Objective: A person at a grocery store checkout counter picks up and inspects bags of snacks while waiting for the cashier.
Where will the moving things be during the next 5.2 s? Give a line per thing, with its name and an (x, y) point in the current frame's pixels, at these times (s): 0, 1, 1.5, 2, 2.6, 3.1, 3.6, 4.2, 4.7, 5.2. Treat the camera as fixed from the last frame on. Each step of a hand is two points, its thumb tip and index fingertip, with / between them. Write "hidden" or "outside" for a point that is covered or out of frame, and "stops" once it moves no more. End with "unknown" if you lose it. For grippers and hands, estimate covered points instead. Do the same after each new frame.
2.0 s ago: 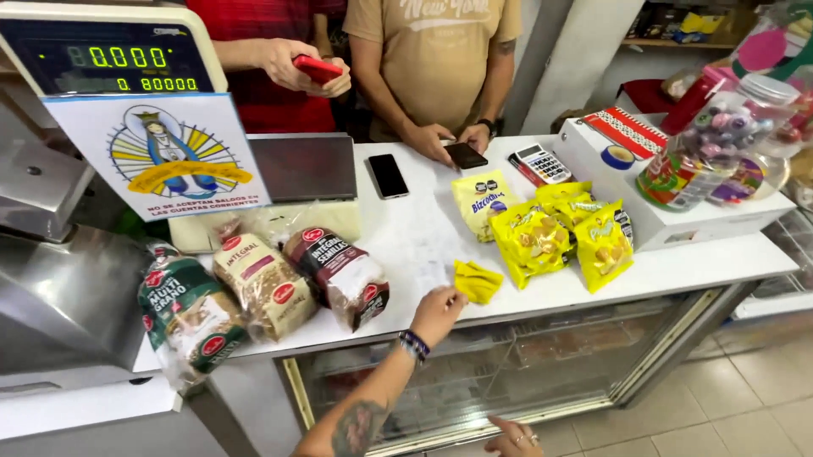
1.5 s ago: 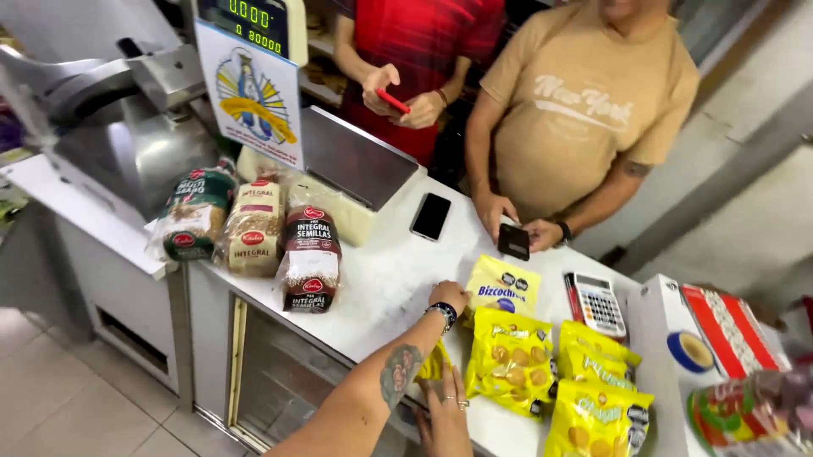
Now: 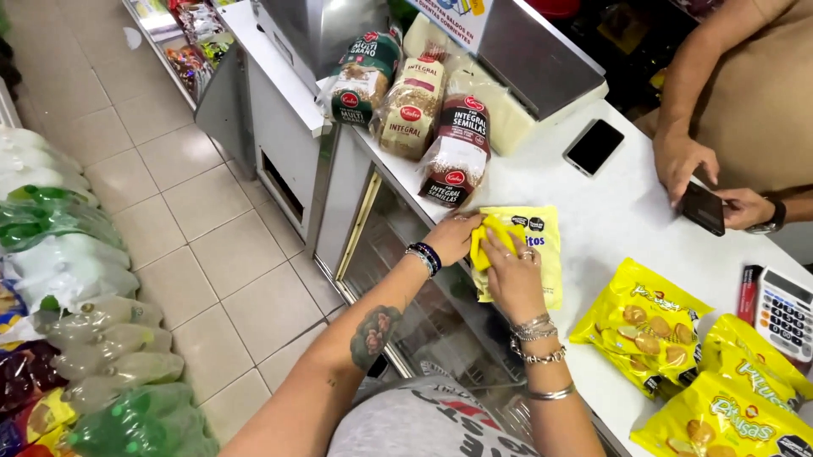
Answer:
yellow cleaning cloth: (493, 241) (538, 220) (565, 298) (573, 372) (581, 326) (513, 237) (518, 247) (535, 220) (516, 256) (505, 261)
pale yellow Bizcochitos bag: (523, 254) (518, 256) (527, 261) (526, 257) (539, 265) (550, 264) (553, 261) (533, 271) (554, 275) (546, 263)
left hand: (474, 231)/(488, 215) (523, 297)/(514, 233) (529, 300)/(517, 234) (543, 318)/(567, 283) (504, 231)/(509, 228) (505, 290)/(497, 231) (502, 297)/(510, 225) (503, 296)/(504, 225) (505, 291)/(501, 221) (504, 298)/(504, 240)
right hand: (493, 267)/(481, 242) (525, 223)/(527, 219) (536, 309)/(562, 290) (602, 377)/(595, 355) (584, 335)/(598, 311) (499, 264)/(497, 237) (507, 272)/(505, 245) (528, 232)/(531, 219) (499, 275)/(497, 252) (485, 285)/(482, 270)

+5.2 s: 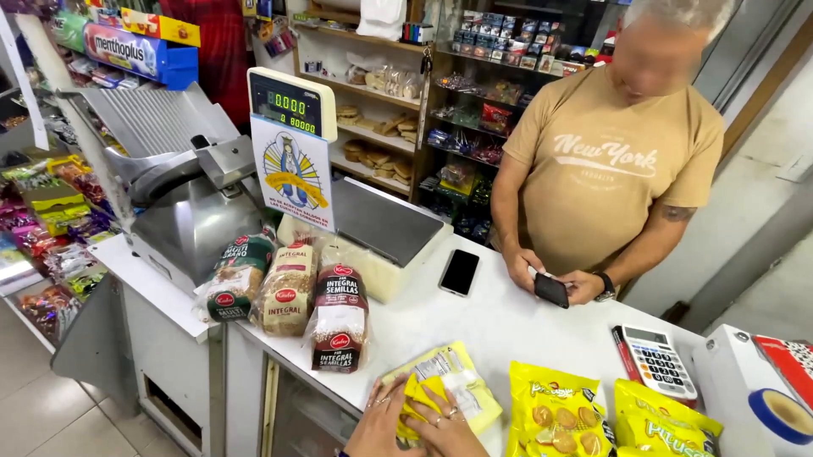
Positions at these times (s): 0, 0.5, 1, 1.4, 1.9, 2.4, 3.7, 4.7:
yellow cleaning cloth: (424, 400) (452, 441) (443, 384) (457, 353) (405, 372) (471, 367) outside outside
pale yellow Bizcochitos bag: (447, 388) (441, 385) (443, 375) (407, 352) (416, 384) (431, 393) outside outside
left hand: (432, 444)/(411, 379) (427, 451)/(423, 385) (434, 455)/(426, 394) (438, 409)/(447, 403) outside/(453, 409) outside/(452, 399) outside outside
right hand: (414, 436)/(406, 419) outside/(443, 453) (439, 422)/(435, 385) (453, 375)/(445, 357) (412, 381)/(394, 379) (465, 381)/(463, 371) outside outside

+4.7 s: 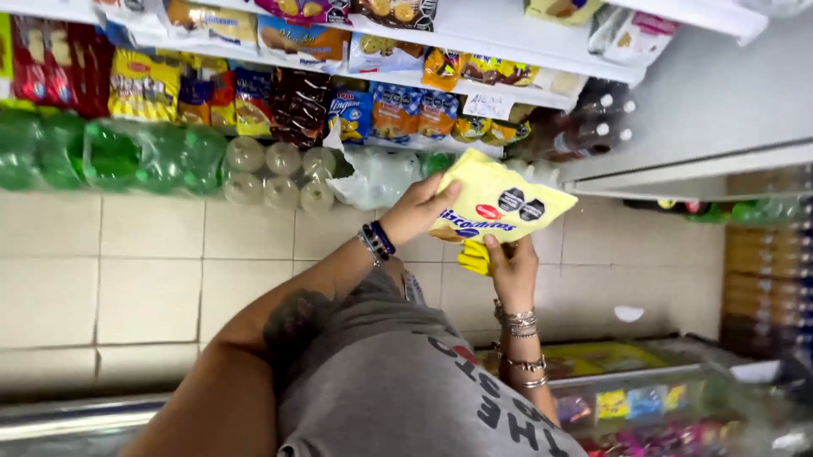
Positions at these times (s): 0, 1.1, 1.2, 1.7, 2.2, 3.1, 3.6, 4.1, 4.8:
yellow cleaning cloth: (476, 256) (584, 25) (579, 46) (592, 50) (613, 86) (511, 196) (324, 240) (25, 310) outside
pale yellow Bizcochitos bag: (495, 206) outside outside outside (544, 3) (544, 3) hidden hidden hidden
left hand: (471, 193)/(473, 176) outside outside outside (465, 136)/(460, 131) (503, 266)/(508, 271) (341, 325)/(347, 325) (46, 394)/(69, 388) outside
right hand: (486, 237)/(505, 226) (593, 2)/outside (571, 20)/outside (591, 15)/(607, 33) (592, 59)/(617, 57) (493, 182)/(504, 184) unknown

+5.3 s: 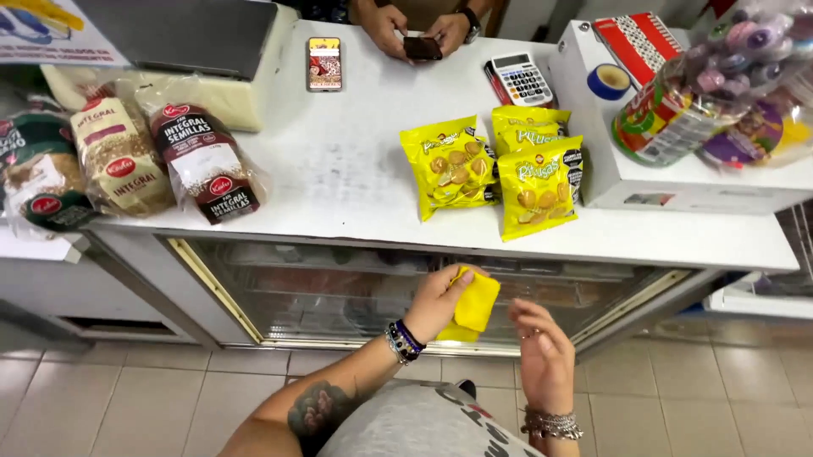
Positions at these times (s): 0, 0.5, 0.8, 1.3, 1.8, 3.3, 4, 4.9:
yellow cleaning cloth: (471, 303) (512, 300) (521, 266) (554, 230) (530, 236) (500, 296) (581, 261) (579, 264)
yellow Pitusas cookie bag: (448, 165) (448, 165) (446, 168) (445, 170) (524, 196) (503, 246) (514, 254) (541, 231)
left hand: (470, 272)/(485, 278) (533, 261)/(508, 215) (412, 167)/(413, 197) (416, 167)/(420, 168) (496, 212)/(506, 196) (485, 273)/(488, 248) (462, 242)/(482, 222) (472, 271)/(468, 282)
right hand: (538, 337)/(518, 321) (533, 303)/(510, 292) (542, 270)/(525, 252) (561, 236)/(565, 200) (530, 259)/(523, 208) (510, 329)/(482, 293) (601, 258)/(567, 233) (552, 275)/(553, 240)

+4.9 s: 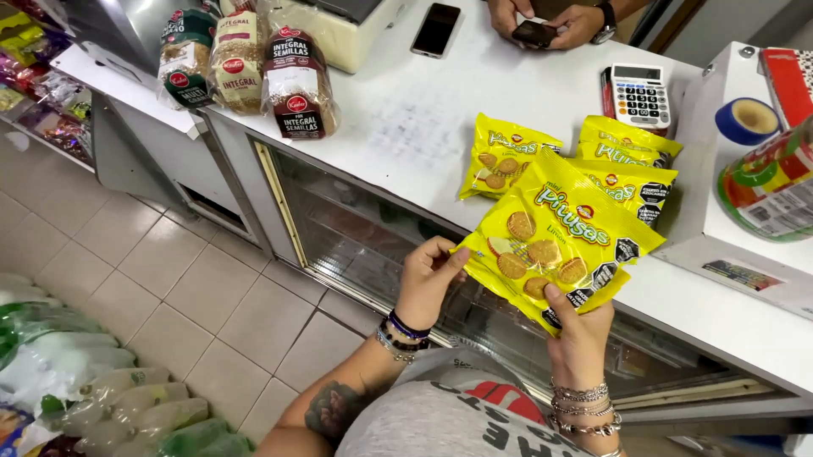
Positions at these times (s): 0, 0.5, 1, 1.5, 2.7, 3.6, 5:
yellow cleaning cloth: (591, 291) (585, 289) (479, 289) (615, 267) (560, 287) (583, 292) (241, 292)
yellow Pitusas cookie bag: (559, 239) (541, 226) (460, 206) (468, 227) (482, 224) (531, 283) (171, 311)
left hand: (470, 250)/(464, 261) (474, 249)/(469, 206) (416, 212)/(450, 180) (405, 234)/(445, 218) (477, 258)/(484, 228) (515, 325)/(531, 300) (196, 337)/(190, 325)
right hand: (549, 286)/(574, 257) (521, 267)/(552, 256) (487, 303)/(460, 284) (623, 277)/(640, 260) (560, 265)/(567, 272) (583, 303)/(600, 259) (251, 290)/(217, 270)

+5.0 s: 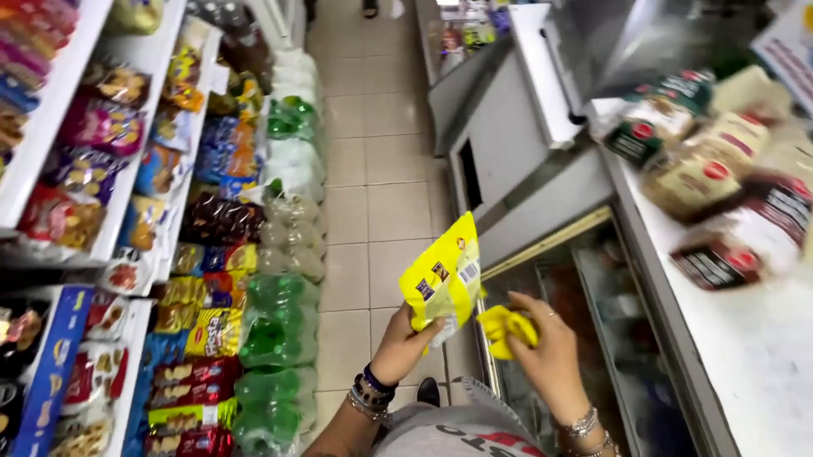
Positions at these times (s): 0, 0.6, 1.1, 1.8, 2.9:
yellow cleaning cloth: (506, 330) (438, 208) (406, 78) (251, 3) (73, 50)
yellow Pitusas cookie bag: (445, 279) (400, 164) (343, 75) outside hidden
left hand: (444, 320)/(441, 299) (415, 197)/(398, 166) (327, 78)/(326, 82) outside/(200, 21) (360, 79)/(364, 84)
right hand: (512, 336)/(509, 296) (428, 174)/(415, 176) (392, 66)/(387, 87) outside/(228, 8) (64, 28)/(64, 45)

